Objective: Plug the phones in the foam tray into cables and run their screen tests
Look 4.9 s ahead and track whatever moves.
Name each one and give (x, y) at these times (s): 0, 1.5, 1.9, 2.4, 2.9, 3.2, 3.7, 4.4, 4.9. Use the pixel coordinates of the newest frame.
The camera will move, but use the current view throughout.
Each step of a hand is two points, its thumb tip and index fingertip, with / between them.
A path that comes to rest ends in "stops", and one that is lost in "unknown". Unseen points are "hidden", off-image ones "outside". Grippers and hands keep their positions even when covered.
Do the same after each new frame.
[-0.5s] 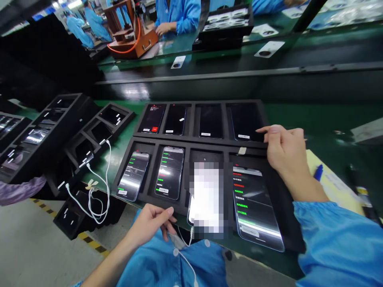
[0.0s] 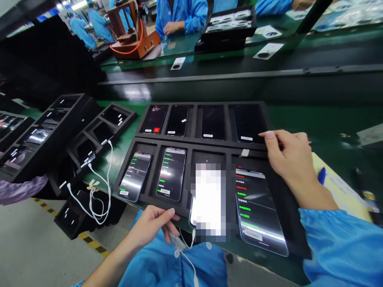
white charging cable: (182, 254) (182, 254) (182, 254) (191, 258) (195, 262) (194, 265) (191, 271) (150, 235) (146, 233)
left hand: (176, 208)/(178, 227) (177, 206)/(181, 228) (177, 206)/(181, 228) (197, 230)/(198, 245) (201, 231)/(207, 244) (199, 229)/(206, 248) (191, 233)/(191, 260) (120, 200)/(134, 211) (118, 196)/(135, 203)
right hand: (265, 137)/(257, 139) (210, 200)/(197, 171) (209, 201)/(198, 171) (215, 203)/(200, 170) (209, 195)/(199, 168) (209, 219)/(196, 174) (208, 197)/(201, 168) (136, 169)/(139, 155) (131, 172)/(136, 156)

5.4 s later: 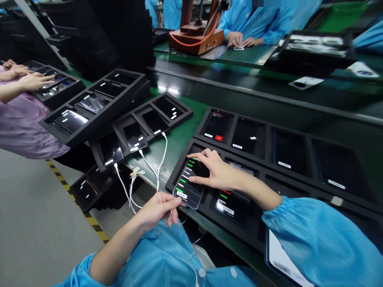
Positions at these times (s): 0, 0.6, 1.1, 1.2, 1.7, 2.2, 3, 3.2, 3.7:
white charging cable: (188, 242) (190, 250) (200, 262) stops
left hand: (185, 198)/(184, 212) (182, 198)/(183, 206) (176, 186)/(169, 195) (173, 175)/(169, 176) (185, 158)/(181, 154) (185, 158)/(183, 156) (184, 160)/(184, 158) (184, 159)/(184, 158) (185, 159)/(182, 154)
right hand: (188, 181)/(186, 158) (251, 166)/(237, 154) outside outside outside/(308, 284) outside/(320, 271) (325, 276)/(311, 241) (336, 285)/(319, 247) outside

